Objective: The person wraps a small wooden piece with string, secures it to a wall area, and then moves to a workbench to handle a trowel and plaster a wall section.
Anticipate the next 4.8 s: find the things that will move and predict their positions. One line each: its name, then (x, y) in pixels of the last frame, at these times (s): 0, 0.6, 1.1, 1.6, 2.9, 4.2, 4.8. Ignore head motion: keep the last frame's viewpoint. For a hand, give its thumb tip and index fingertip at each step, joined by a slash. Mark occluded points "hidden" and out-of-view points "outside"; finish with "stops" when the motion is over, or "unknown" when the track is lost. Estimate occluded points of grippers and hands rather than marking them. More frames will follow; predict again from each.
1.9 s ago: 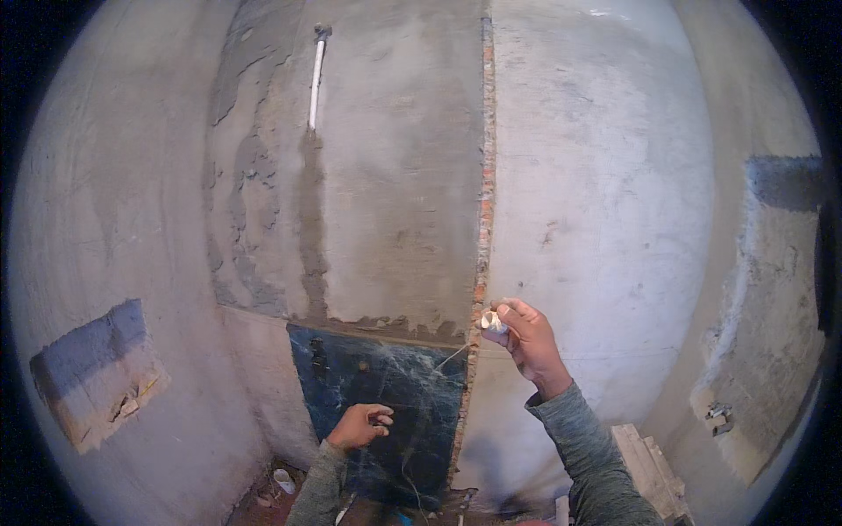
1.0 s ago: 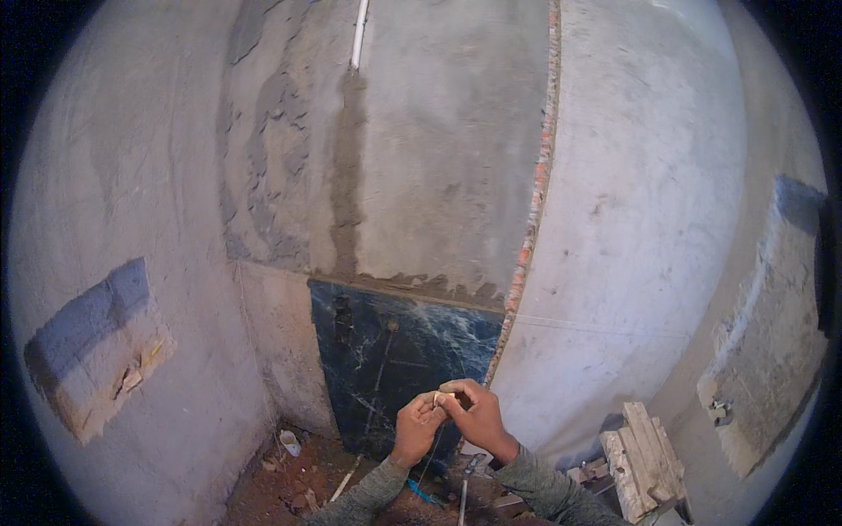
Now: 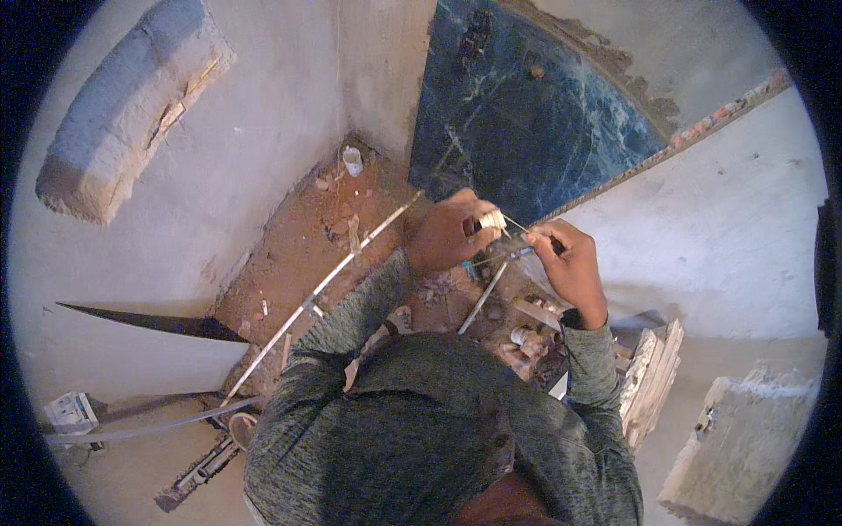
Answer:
plumb line with white spool: (492, 221) (491, 233) (451, 218) (450, 246) (487, 300) (543, 231) (543, 259)
left hand: (496, 235)/(495, 216) (482, 246)/(486, 230) (449, 222)/(448, 221) (446, 251)/(443, 242) (474, 296)/(471, 292) (543, 229)/(536, 228) (544, 256)/(537, 246)
right hand: (537, 238)/(536, 238) (498, 238)/(499, 244) (462, 244)/(465, 246) (465, 264)/(464, 262) (511, 278)/(503, 277) (542, 258)/(534, 256) (580, 209)/(578, 208)

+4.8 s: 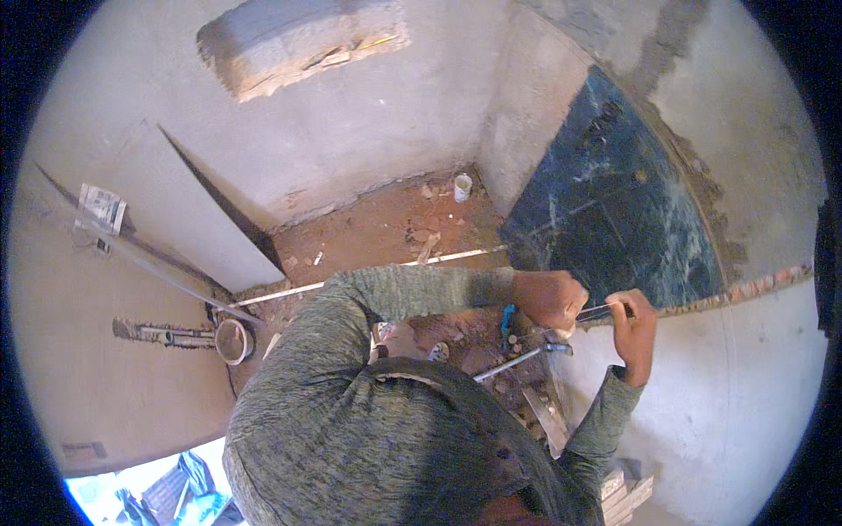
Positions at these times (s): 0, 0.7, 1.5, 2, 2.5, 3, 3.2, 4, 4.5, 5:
plumb line with white spool: (563, 330) (477, 172) (241, 115) (291, 182) (254, 90) (260, 144) (240, 82) (198, 70) (191, 57) (188, 8)
left hand: (565, 328)/(565, 318) (456, 151)/(462, 161) (234, 120)/(233, 123) (275, 157)/(273, 168) (252, 95)/(251, 98) (257, 127)/(255, 128) (245, 86)/(242, 84) (190, 72)/(201, 67) (179, 61)/(192, 53) (173, 7)/outside
right hand: (615, 301)/(614, 300) (453, 211)/(454, 222) (280, 141)/(286, 147) (306, 152)/(310, 158) (285, 115)/(287, 120) (314, 96)/(324, 102) (261, 71)/(273, 75) (289, 81)/(293, 80) (293, 99)/(296, 95) (284, 139)/(283, 146)

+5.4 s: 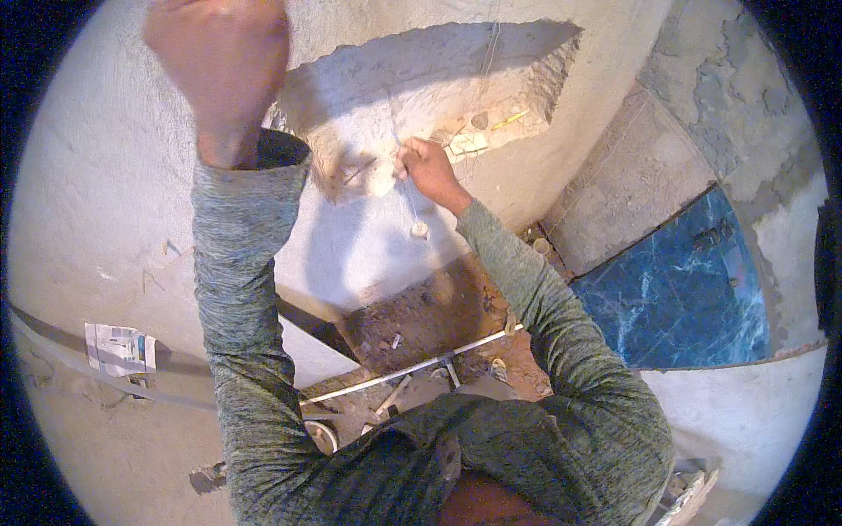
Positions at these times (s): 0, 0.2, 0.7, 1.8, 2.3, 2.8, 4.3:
plumb line with white spool: (348, 89) (354, 108) (363, 133) (361, 156) (402, 131) hidden (400, 154)
flat wooden piece wound with string: (447, 133) (447, 133) (447, 133) (447, 133) (447, 133) hidden (424, 330)
metal nail: (399, 141) (382, 73) (377, 28) hidden hidden (487, 282) (484, 256)
right hand: (401, 150)/(399, 164) (387, 89)/(375, 98) (377, 41)/(366, 45) (363, 90)/(364, 92) (410, 166)/(410, 160) (494, 290)/(491, 279) (466, 265)/(467, 270)

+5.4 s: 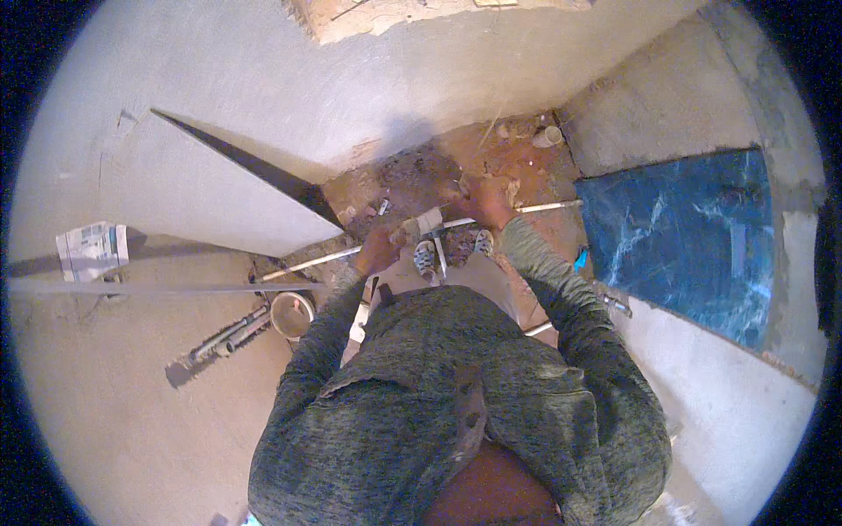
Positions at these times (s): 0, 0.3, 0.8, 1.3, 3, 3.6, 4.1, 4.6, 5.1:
flat wooden piece wound with string: (418, 226) (414, 224) (423, 266) (395, 320) (415, 192) (420, 179) (420, 149) (408, 154) (405, 236)
metal nail: (462, 176) (488, 138) (522, 88) (505, 80) hidden hidden hidden hidden hidden
left hand: (406, 238)/(406, 229) (406, 235)/(404, 229) (415, 278)/(415, 281) (378, 318)/(377, 317) (427, 206)/(415, 200) (425, 186)/(413, 178) (431, 155)/(428, 155) (418, 159)/(418, 157) (431, 215)/(437, 205)
right hand: (455, 198)/(466, 181) (502, 143)/(505, 124) (513, 94)/(520, 92) (502, 86)/(510, 86) (490, 122)/(494, 112) (444, 171)/(444, 165) (437, 169)/(436, 163) (435, 164)/(440, 162) (482, 178)/(486, 175)

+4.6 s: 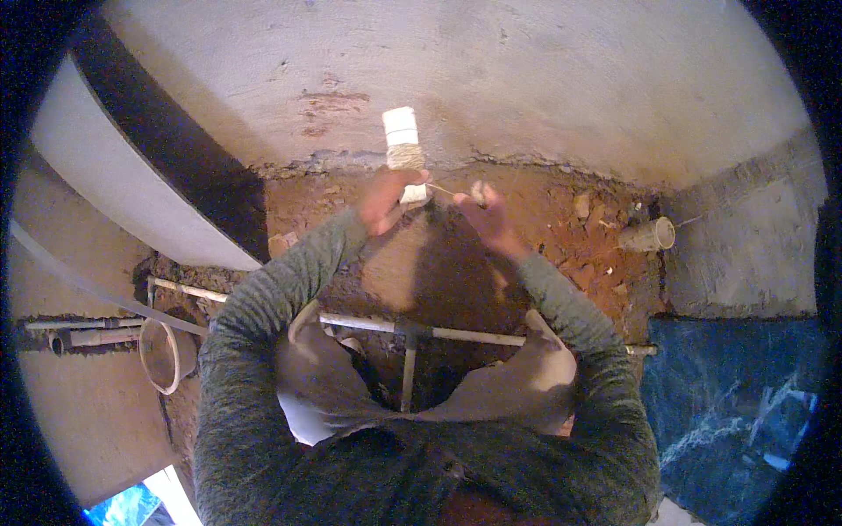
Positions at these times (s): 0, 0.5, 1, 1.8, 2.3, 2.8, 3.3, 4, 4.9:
flat wooden piece wound with string: (405, 155) (229, 351) (292, 403) (350, 440) (284, 178) (368, 180) (785, 373) hidden (714, 369)
left hand: (422, 174)/(424, 171) (354, 352)/(401, 315) (357, 342)/(394, 318) (373, 316)/(390, 293) (319, 246)/(321, 229) (363, 214)/(372, 184) (747, 391)/(730, 368) unknown
right hand: (455, 201)/(467, 203) (575, 264)/(585, 257) (612, 306)/(619, 299) (628, 301)/(632, 287) (469, 213)/(470, 205) (469, 177)/(470, 166) unknown

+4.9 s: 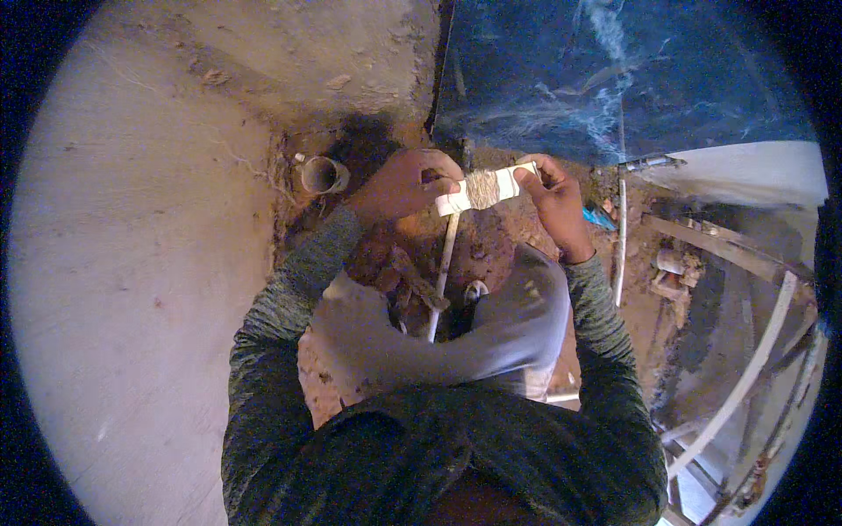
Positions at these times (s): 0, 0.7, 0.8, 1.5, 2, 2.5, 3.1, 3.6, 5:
flat wooden piece wound with string: (485, 189) (483, 186) (484, 187) (475, 182) (481, 182) (473, 184) (470, 176) (471, 177) (467, 172)
left hand: (455, 184)/(453, 181) (455, 186)/(457, 182) (457, 187)/(458, 182) (440, 168)/(438, 163) (456, 179)/(450, 150) (470, 202)/(473, 167) (458, 170)/(485, 177) (455, 165)/(485, 177) (449, 164)/(479, 163)
right hand: (520, 171)/(518, 171) (513, 177)/(513, 175) (516, 178)/(514, 176) (508, 185)/(515, 187) (517, 183)/(517, 186) (514, 180)/(505, 180) (490, 188)/(491, 181) (493, 190)/(494, 183) (482, 195)/(487, 196)

